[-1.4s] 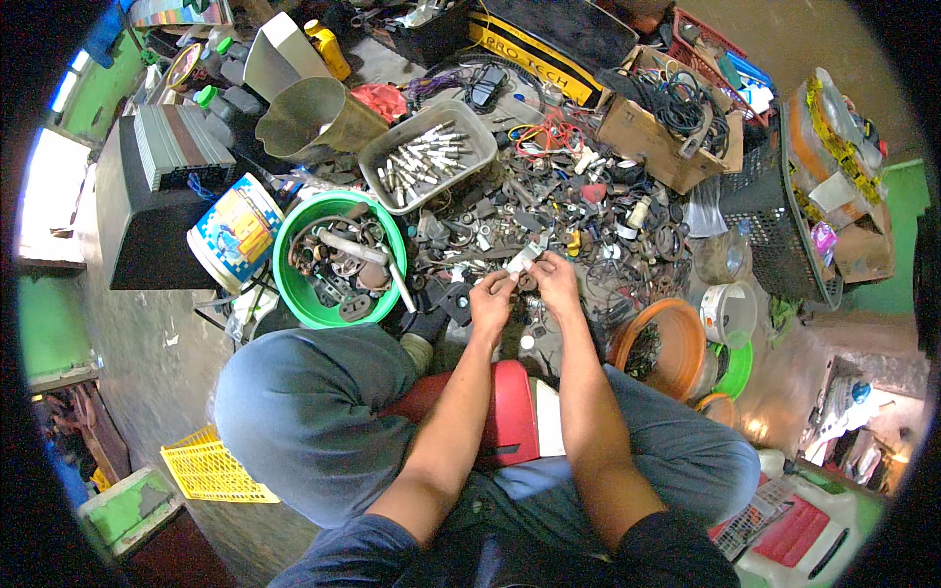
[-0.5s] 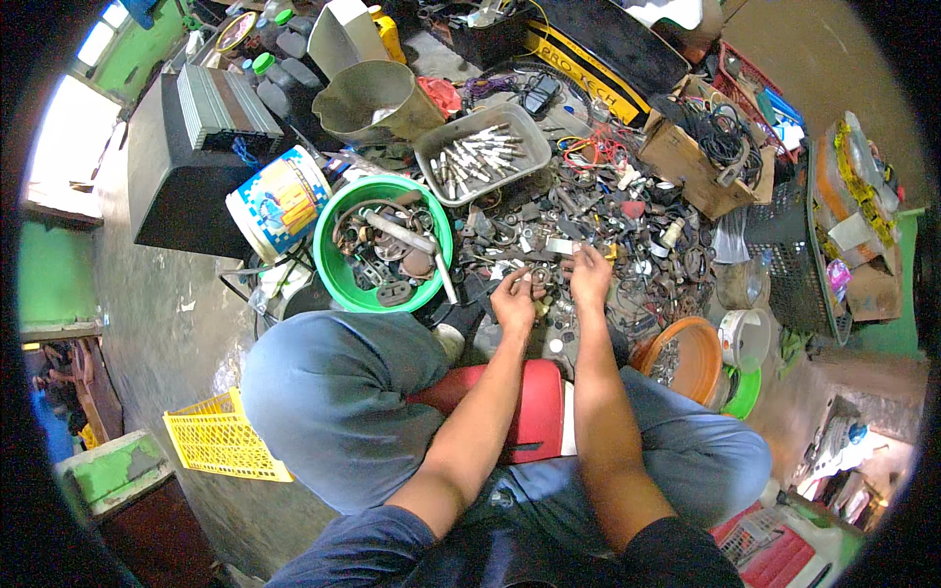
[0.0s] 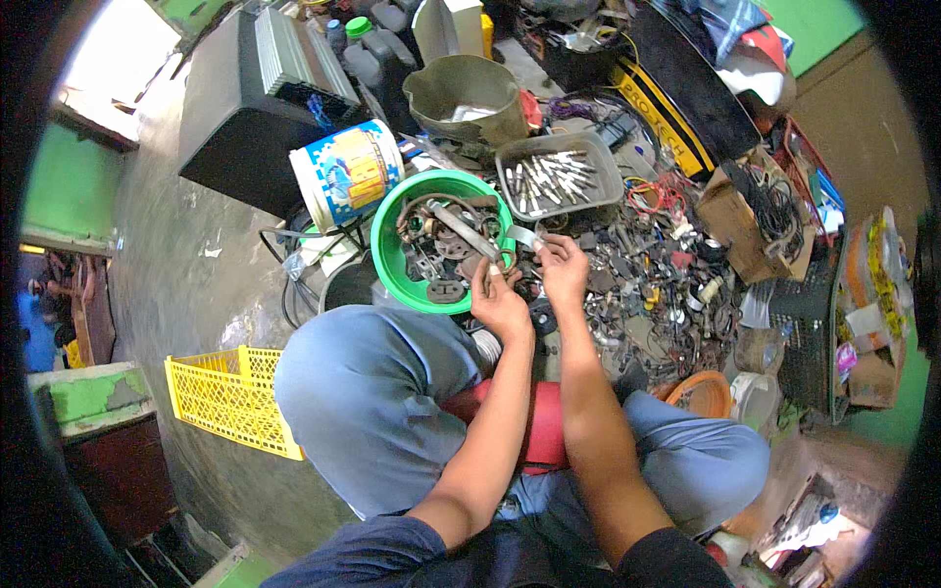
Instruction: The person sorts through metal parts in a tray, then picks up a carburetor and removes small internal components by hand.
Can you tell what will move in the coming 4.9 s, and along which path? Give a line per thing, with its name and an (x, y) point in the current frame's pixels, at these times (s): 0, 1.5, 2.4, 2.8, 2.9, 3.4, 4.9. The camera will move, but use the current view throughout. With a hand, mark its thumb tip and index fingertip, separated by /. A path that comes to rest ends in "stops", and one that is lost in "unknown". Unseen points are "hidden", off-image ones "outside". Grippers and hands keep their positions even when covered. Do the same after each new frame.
curved silver metal bracket: (523, 235) (498, 233) stops
handful of scrap metal parts with a cream cylindrical fitting: hidden hidden (585, 323) (585, 317) (582, 316) (597, 307) (606, 291)
left hand: (495, 266)/(489, 257) (568, 299)/(561, 296) (554, 300)/(574, 301) (564, 287)/(577, 291) (559, 286)/(573, 289) (571, 274)/(580, 273) (581, 256)/(590, 265)
right hand: (538, 245)/(544, 238) (654, 306)/(652, 302) (613, 334)/(614, 349) (619, 333)/(620, 341) (618, 335)/(620, 341) (638, 320)/(633, 320) (643, 298)/(633, 297)

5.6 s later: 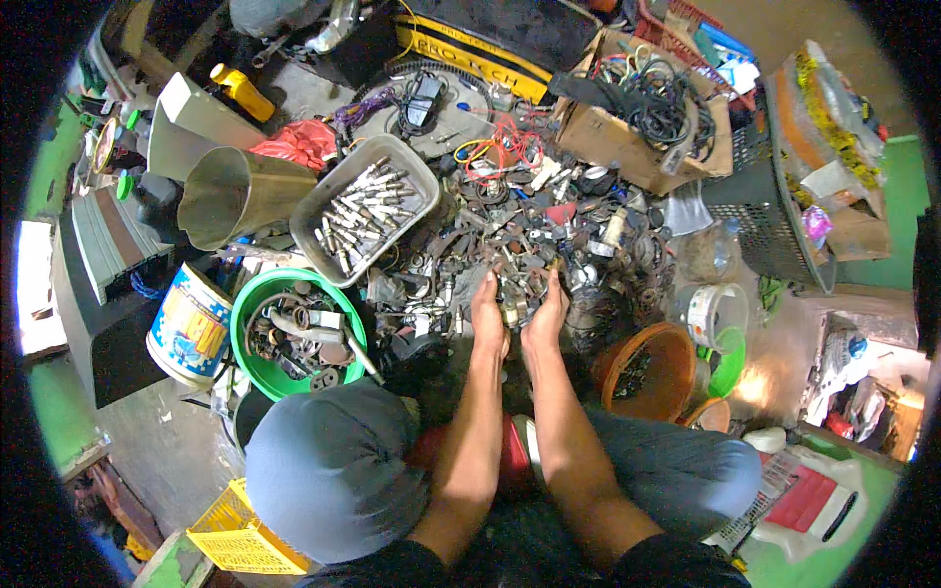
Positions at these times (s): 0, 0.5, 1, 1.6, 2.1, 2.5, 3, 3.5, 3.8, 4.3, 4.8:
handful of scrap metal parts with a cream cylindrical fitting: (518, 294) (572, 326) (565, 354) (645, 283) (587, 260) (575, 251) (592, 264) (601, 268) (614, 286) (638, 310) (658, 356)
rusty metal strip with wire loop: hidden hidden (613, 310) (759, 241) (735, 218) hidden hidden hidden hidden hidden hidden
left hand: (488, 271)/(505, 263) (535, 287)/(568, 271) (522, 295)/(566, 268) (576, 204)/(633, 185) (551, 203)/(601, 186) (532, 198)/(593, 177) (547, 205)/(604, 192) (566, 212)/(621, 203) (591, 232)/(648, 225) (617, 263)/(675, 257) (649, 306)/(694, 306)
right hand: (555, 270)/(536, 265) (623, 294)/(588, 289) (642, 317)/(588, 305) (789, 255)/(727, 224) (768, 214)/(722, 192) (706, 205)/(672, 209) (688, 253)/(684, 232) (715, 263)/(715, 249) (770, 306)/(760, 294) (806, 367)/(820, 356) (738, 422)/(746, 413)

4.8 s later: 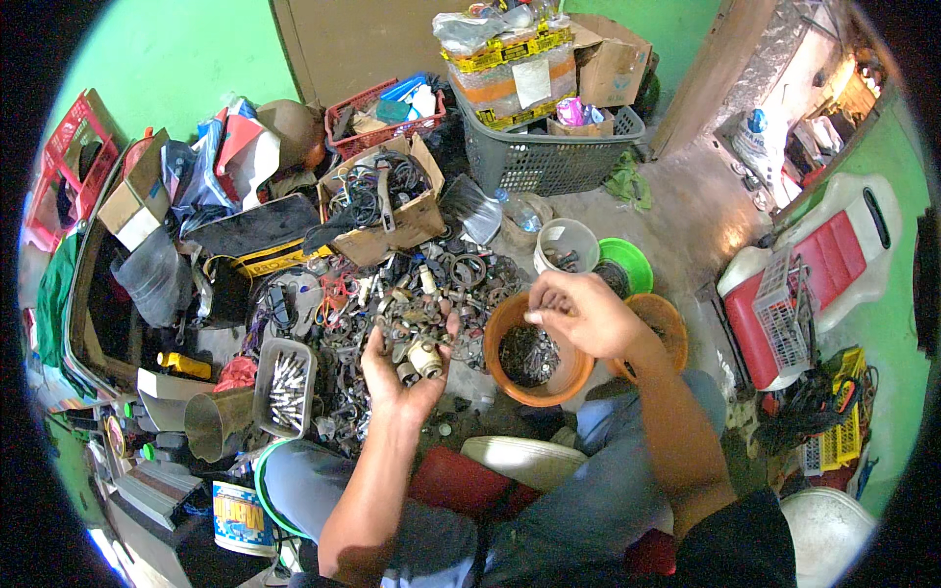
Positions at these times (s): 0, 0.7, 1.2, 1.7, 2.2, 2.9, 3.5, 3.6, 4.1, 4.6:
handful of scrap metal parts with a cream cylindrical fitting: (416, 338) (417, 334) (373, 324) (374, 323) (370, 324) (401, 333) (437, 347) stops
left hand: (379, 321)/(415, 294) (381, 317)/(418, 292) (338, 312)/(363, 282) (337, 313)/(361, 282) (335, 317)/(356, 284) (364, 310)/(391, 286) (410, 315)/(448, 301) (411, 317)/(448, 303) (407, 323)/(438, 304) (405, 321)/(435, 307)
right hand: (534, 318)/(540, 305) (453, 298)/(444, 285) (409, 321)/(399, 306) (405, 315)/(402, 303) (452, 247)/(435, 246) (502, 291)/(498, 274) (519, 324)/(520, 316) (511, 320)/(512, 312) (485, 335)/(465, 321) (480, 334)/(469, 325)

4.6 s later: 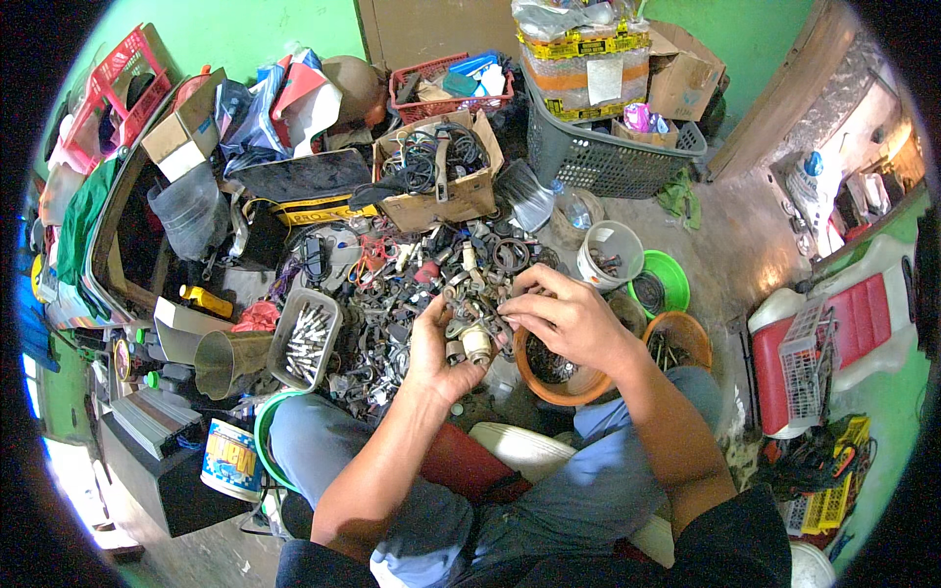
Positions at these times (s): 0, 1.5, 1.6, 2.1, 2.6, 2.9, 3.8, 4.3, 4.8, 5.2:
right hand: (520, 319)/(511, 308) (541, 291)/(544, 278) (543, 294)/(547, 281) (567, 298)/(566, 286) (541, 318)/(539, 307) (528, 322)/(523, 308) (524, 325)/(521, 311) (525, 316)/(526, 303) (540, 301)/(548, 277) (553, 293)/(556, 282)

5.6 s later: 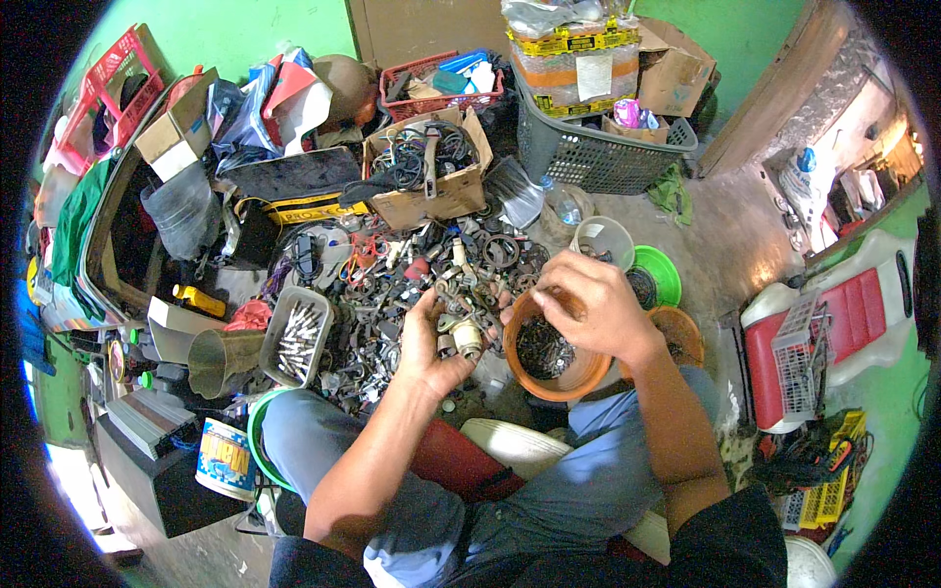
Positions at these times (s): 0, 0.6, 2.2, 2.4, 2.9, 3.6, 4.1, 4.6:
handful of scrap metal parts with a cream cylindrical fitting: (466, 319) (476, 333) (468, 321) (465, 319) (468, 340) (478, 332) stops
left hand: (442, 284)/(483, 275) (459, 294)/(486, 291) (445, 288)/(485, 279) (440, 288)/(484, 278) (440, 305)/(483, 294) (456, 297)/(482, 290) (466, 299)/(486, 294) (456, 297)/(482, 290)
right hand: (542, 299)/(547, 287) (500, 334)/(501, 316) (552, 264)/(541, 275) (552, 293)/(546, 294) (550, 321)/(557, 312) (514, 327)/(510, 317) (504, 335)/(499, 319) (516, 322)/(515, 303)

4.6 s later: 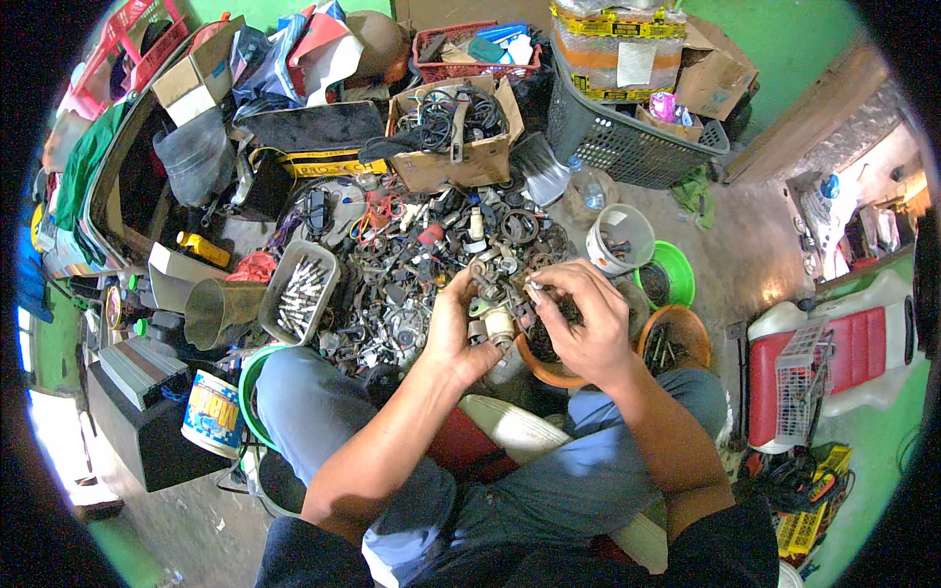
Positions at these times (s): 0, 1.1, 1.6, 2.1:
left hand: (475, 265)/(504, 260) (470, 263)/(520, 260) (479, 268)/(521, 263) (491, 273)/(519, 272)
right hand: (538, 298)/(542, 278) (581, 293)/(581, 275) (556, 285)/(554, 270) (539, 293)/(530, 275)

